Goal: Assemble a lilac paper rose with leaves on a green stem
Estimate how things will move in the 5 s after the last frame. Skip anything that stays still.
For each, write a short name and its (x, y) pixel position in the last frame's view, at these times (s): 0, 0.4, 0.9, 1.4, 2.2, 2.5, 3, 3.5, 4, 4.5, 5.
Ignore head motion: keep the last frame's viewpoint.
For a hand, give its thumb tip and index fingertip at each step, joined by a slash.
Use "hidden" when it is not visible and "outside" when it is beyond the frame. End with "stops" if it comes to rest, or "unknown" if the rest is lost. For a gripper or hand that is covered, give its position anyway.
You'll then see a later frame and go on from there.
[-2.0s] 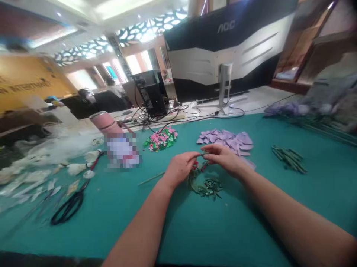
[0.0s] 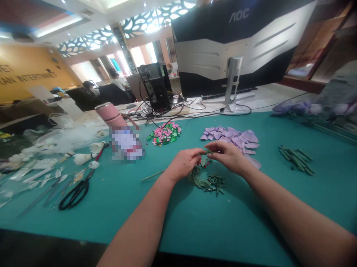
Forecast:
green flower stem: (166, 171) (166, 172) (167, 171) (169, 170) (167, 170) (167, 169) (167, 169) (195, 154) (205, 151) stops
left hand: (201, 157)/(206, 154) (201, 157)/(207, 155) (203, 156)/(204, 159) (202, 156)/(204, 161) (204, 155)/(202, 161) (204, 155)/(204, 161) (204, 155)/(204, 162) (196, 153)/(197, 154) (205, 154)/(203, 160) (207, 154)/(205, 162) (207, 157)/(207, 152)
right hand: (207, 156)/(205, 149) (207, 155)/(204, 149) (208, 156)/(204, 148) (208, 157)/(204, 150) (208, 157)/(205, 149) (208, 157)/(206, 150) (206, 158)/(204, 151) (213, 146)/(211, 139) (215, 139)/(215, 140) (215, 139)/(217, 143) (217, 140)/(217, 139)

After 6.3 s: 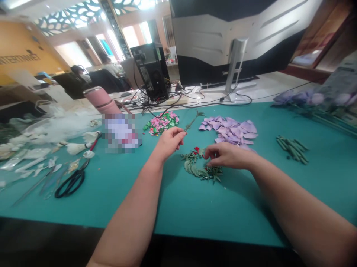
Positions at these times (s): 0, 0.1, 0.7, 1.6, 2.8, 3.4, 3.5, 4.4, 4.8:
green leaf sprig: (214, 172) (212, 172) (213, 158) (212, 156) hidden hidden hidden hidden hidden
right hand: (209, 165)/(207, 161) (212, 171)/(207, 163) (216, 152)/(213, 155) (217, 152)/(213, 153) (202, 159)/(194, 164) (205, 153)/(196, 152) (203, 154)/(195, 153) (206, 152)/(204, 155) (207, 151)/(208, 155)

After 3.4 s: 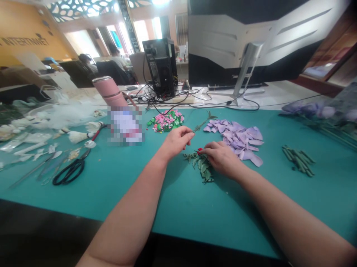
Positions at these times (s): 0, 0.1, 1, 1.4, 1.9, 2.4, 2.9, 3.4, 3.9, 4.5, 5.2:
green flower stem: (195, 131) (195, 131) (194, 131) (195, 131) (194, 133) (195, 134) (195, 139) (147, 123) (106, 121) (153, 120) (170, 149)
left hand: (194, 135)/(193, 137) (195, 135)/(193, 137) (194, 135)/(193, 137) (194, 135)/(193, 137) (194, 136)/(194, 133) (197, 137)/(196, 135) (198, 140)/(200, 141) (153, 121)/(152, 125) (118, 122)/(109, 119) (158, 121)/(153, 125) (203, 145)/(197, 148)
right hand: (208, 154)/(199, 153) (207, 156)/(198, 154) (210, 154)/(207, 157) (210, 153)/(211, 157) (209, 151)/(207, 150) (207, 149)/(205, 150) (218, 137)/(216, 140) (215, 142)/(215, 143) (216, 143)/(215, 143) (214, 142)/(214, 144) (215, 138)/(212, 141)

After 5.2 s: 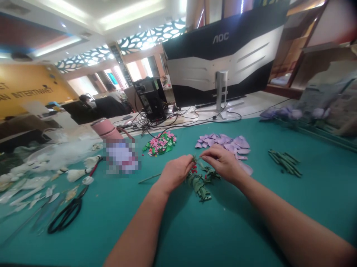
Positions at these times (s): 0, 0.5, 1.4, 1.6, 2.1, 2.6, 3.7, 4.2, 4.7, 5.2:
green flower stem: (165, 173) (164, 173) (164, 176) (164, 176) (165, 177) (183, 156) (181, 155) (179, 157) (180, 164) (178, 172)
left hand: (195, 164)/(190, 168) (195, 165)/(191, 168) (196, 167)/(192, 170) (197, 167)/(193, 170) (197, 167)/(193, 170) (184, 158)/(181, 162) (184, 156)/(181, 160) (184, 157)/(181, 161) (187, 163)/(183, 166) (192, 176)/(189, 172)
right hand: (203, 156)/(201, 159) (202, 158)/(200, 161) (201, 160)/(200, 164) (202, 160)/(200, 164) (201, 160)/(200, 164) (217, 149)/(213, 149) (232, 148)/(228, 148) (215, 164)/(210, 164) (213, 170)/(212, 169) (208, 175)/(206, 177)

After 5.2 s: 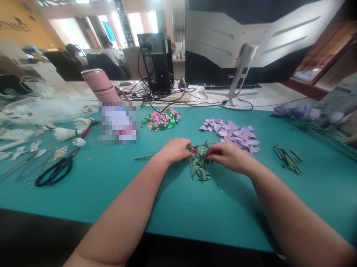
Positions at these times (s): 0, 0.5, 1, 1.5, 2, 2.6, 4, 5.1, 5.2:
green flower stem: (178, 150) (178, 147) (178, 147) (180, 146) (181, 144) (178, 151) (200, 143) (191, 124) (191, 124)
left hand: (192, 155)/(189, 152) (189, 150)/(186, 150) (188, 148)/(187, 148) (190, 149)/(189, 151) (192, 147)/(190, 150) (202, 147)/(197, 153) (202, 147)/(201, 145) (189, 132)/(191, 124) (189, 131)/(190, 125)
right hand: (211, 157)/(207, 159) (205, 163)/(196, 162) (214, 151)/(206, 153) (211, 157)/(200, 160) (213, 140)/(210, 137) (209, 143)/(209, 146) (214, 135)/(209, 136) (214, 144)/(216, 151) (213, 146)/(214, 151)

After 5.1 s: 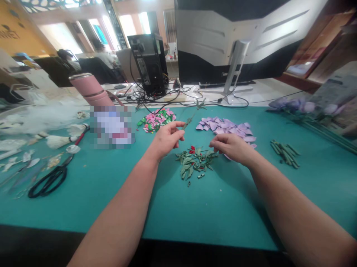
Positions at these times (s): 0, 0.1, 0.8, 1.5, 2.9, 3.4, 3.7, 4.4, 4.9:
green flower stem: (186, 125) (186, 125) (185, 127) (186, 126) (183, 126) (184, 125) (184, 126) (175, 121) (177, 124)
left hand: (184, 133)/(185, 125) (184, 133)/(185, 125) (185, 133)/(186, 127) (184, 133)/(186, 127) (182, 132)/(184, 125) (182, 132)/(184, 126) (182, 132)/(184, 126) (174, 129)/(177, 121) (175, 132)/(179, 124)
right hand: (210, 143)/(212, 150) (209, 146)/(210, 151) (206, 160)/(205, 163) (213, 148)/(204, 150) (201, 160)/(188, 160) (198, 164)/(189, 169) (200, 161)/(189, 165) (176, 154)/(179, 156) (176, 153)/(177, 153)

